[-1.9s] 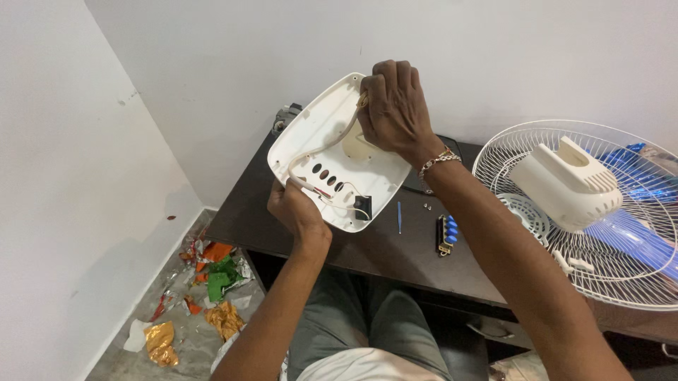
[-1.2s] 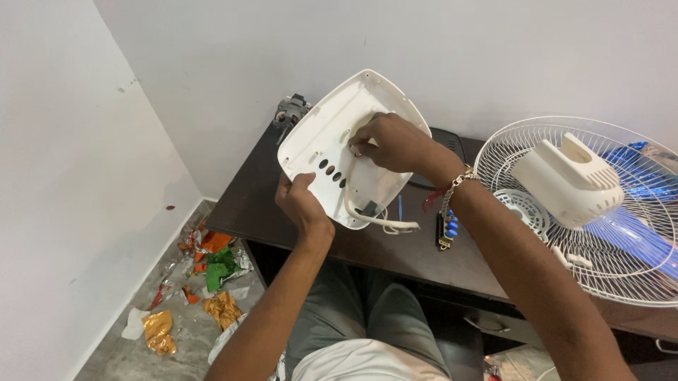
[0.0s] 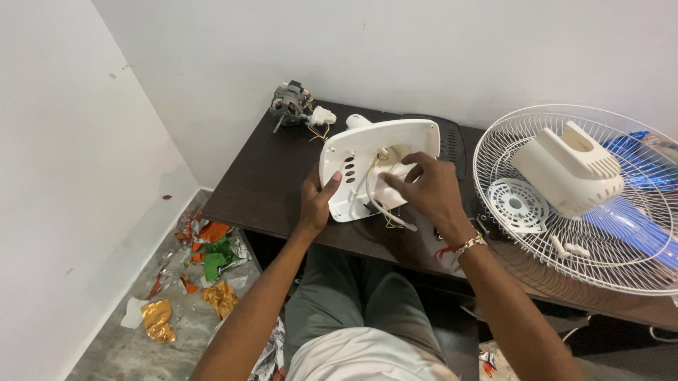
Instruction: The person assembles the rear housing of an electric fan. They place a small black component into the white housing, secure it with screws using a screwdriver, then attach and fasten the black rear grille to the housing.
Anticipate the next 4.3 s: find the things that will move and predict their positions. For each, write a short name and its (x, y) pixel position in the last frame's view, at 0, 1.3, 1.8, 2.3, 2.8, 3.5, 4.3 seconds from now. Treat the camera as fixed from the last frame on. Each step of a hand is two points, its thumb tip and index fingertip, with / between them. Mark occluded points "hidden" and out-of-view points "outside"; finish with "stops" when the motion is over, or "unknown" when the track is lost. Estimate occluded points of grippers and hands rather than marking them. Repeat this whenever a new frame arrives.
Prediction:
white plastic fan housing: (376, 167) (364, 167) (367, 168) (366, 169) (365, 166) (365, 165) (360, 163)
white cable with black capacitor: (374, 200) (385, 192) (389, 184) (389, 171) (386, 156) (398, 166) (392, 143)
left hand: (337, 175)/(342, 164) (324, 181)/(330, 165) stops
right hand: (389, 180)/(406, 164) (362, 195)/(374, 173) (397, 200)/(407, 201) (394, 147)/(397, 168) (389, 151)/(408, 165) (368, 215)/(362, 203) (374, 166)/(364, 157)

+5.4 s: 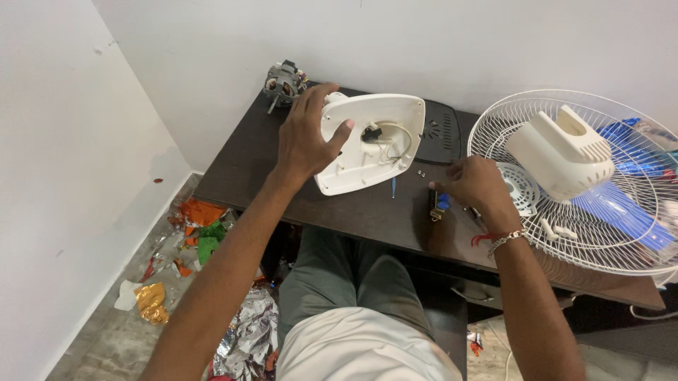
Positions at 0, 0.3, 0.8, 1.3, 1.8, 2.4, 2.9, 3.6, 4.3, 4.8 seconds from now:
white plastic fan housing: (368, 144) (369, 144) (360, 136) (352, 134) stops
black switch assembly with blue buttons: (439, 203) (444, 195) (458, 159) (421, 171) (390, 173) (360, 175) (352, 169) stops
white cable with black capacitor: (393, 126) (396, 125) (387, 107) (358, 91) (351, 88) stops
left hand: (349, 124)/(333, 87) (378, 122)/(356, 104) (334, 100)/(323, 113) (302, 129)/(309, 154) (303, 141)/(322, 147) stops
right hand: (434, 187)/(452, 174) (433, 207)/(442, 186) (461, 160)/(457, 148) (429, 168)/(407, 159) (400, 168)/(392, 157) (360, 186)/(355, 173) (356, 177)/(358, 163) (352, 168)/(357, 158) (446, 144)/(448, 136) (457, 170)/(456, 159)

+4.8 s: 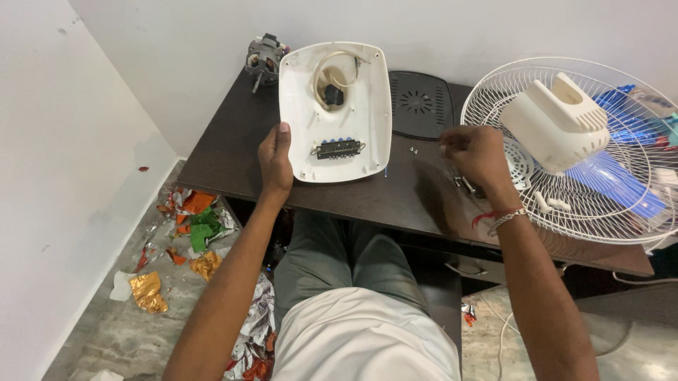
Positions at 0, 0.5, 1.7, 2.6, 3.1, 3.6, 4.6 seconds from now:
small silver screw: (411, 148) (410, 149) (408, 147) (361, 149) stops
left hand: (282, 125)/(300, 129) (282, 126)/(302, 131) (282, 129)/(273, 108) (343, 167)/(305, 127) (338, 163)/(331, 142) stops
right hand: (445, 149)/(444, 137) (414, 151)/(409, 144) (414, 144)/(419, 131) (365, 153)/(374, 124) (365, 151)/(375, 124) (372, 145)/(388, 119) (366, 148)/(392, 117)

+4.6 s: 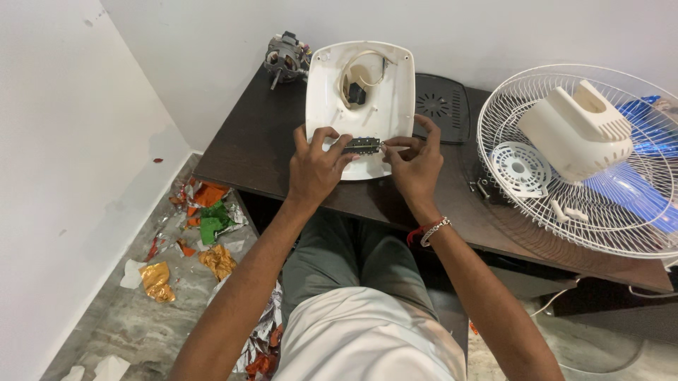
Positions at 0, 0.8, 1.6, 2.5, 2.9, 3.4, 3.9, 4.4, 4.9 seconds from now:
small silver screw: hidden (433, 154) (433, 154) (433, 154) (433, 154) (433, 154) (433, 154) (432, 155) (418, 139)
right hand: (386, 148)/(415, 119) (380, 152)/(384, 144) (381, 150)/(386, 141) (382, 147)/(386, 141) (382, 150)/(385, 141) (381, 149)/(386, 142) (386, 150)/(391, 145) (434, 156)/(440, 146) (424, 141)/(426, 142)

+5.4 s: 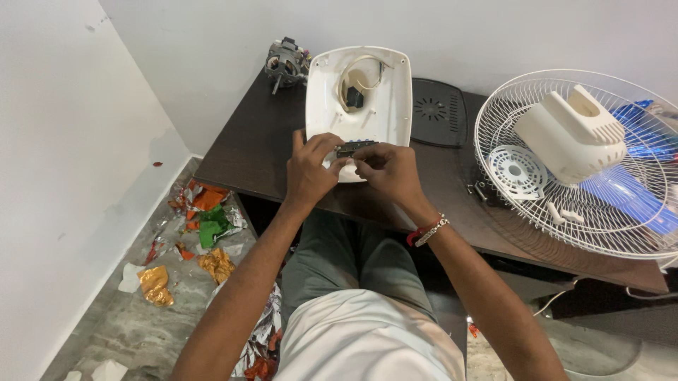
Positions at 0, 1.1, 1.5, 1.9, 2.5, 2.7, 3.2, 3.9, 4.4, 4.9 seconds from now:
small silver screw: (352, 159) (341, 151) (341, 151) (340, 151) (341, 150) stops
left hand: (350, 162)/(342, 144) (341, 155)/(330, 125) (341, 156)/(329, 124) (340, 156)/(329, 124) (343, 154)/(330, 124) (344, 154)/(329, 124) (340, 154)/(331, 126) (348, 158)/(339, 151) stops
right hand: (358, 161)/(358, 153) (343, 157)/(347, 149) (343, 161)/(345, 153) (344, 162)/(346, 153) (343, 163)/(344, 155) (342, 163)/(345, 154) (345, 160)/(346, 152) (346, 151)/(353, 147) stops

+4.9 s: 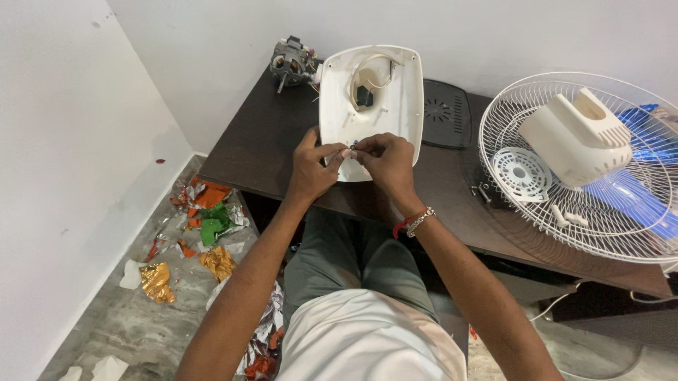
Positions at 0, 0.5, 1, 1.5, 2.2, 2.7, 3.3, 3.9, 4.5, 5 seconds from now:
small blue screwdriver: hidden (402, 179) (415, 176) (427, 173) (408, 148) (403, 150) (399, 152) stops
right hand: (352, 153)/(361, 149) (422, 153)/(426, 151) (407, 163)/(417, 155) (437, 175)/(444, 174) (415, 159)/(407, 156) (407, 163)/(406, 153) (402, 166)/(401, 157) (397, 160)/(400, 151) (402, 153)/(405, 146) (397, 158)/(401, 153)

